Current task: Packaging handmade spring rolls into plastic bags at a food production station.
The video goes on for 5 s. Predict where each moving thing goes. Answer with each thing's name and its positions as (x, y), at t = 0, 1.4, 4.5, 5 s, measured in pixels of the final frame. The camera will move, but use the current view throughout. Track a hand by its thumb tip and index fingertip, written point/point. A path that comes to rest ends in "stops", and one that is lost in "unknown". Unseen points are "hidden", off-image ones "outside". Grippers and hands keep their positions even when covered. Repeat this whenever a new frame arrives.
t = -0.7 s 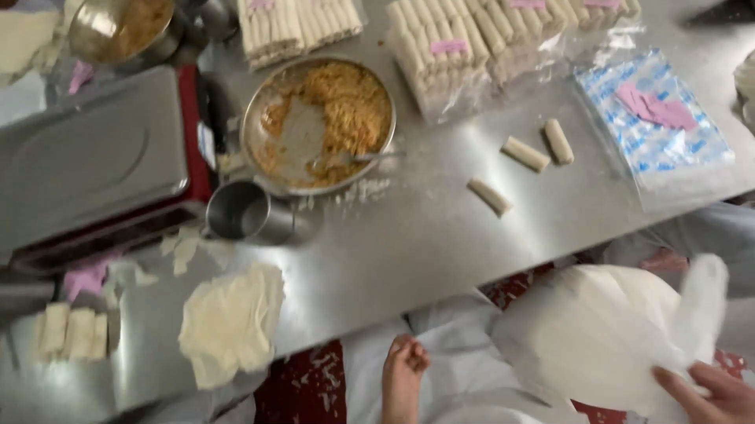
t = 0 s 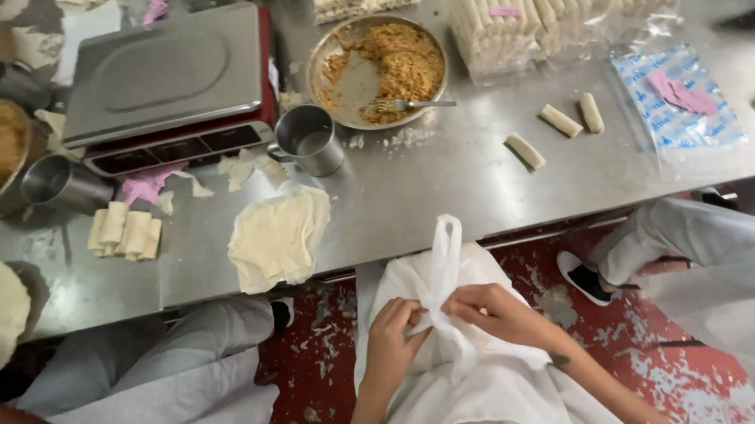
white plastic bag: (439, 300) (448, 307) (453, 323) (430, 331)
stack of round spring roll wrappers: hidden (434, 314) (443, 371) (502, 349)
left hand: (434, 325)/(424, 312) (367, 365)/(375, 381) outside outside
right hand: (449, 313)/(448, 325) (523, 342)/(481, 304) (457, 409)/(424, 395) (599, 374)/(570, 303)

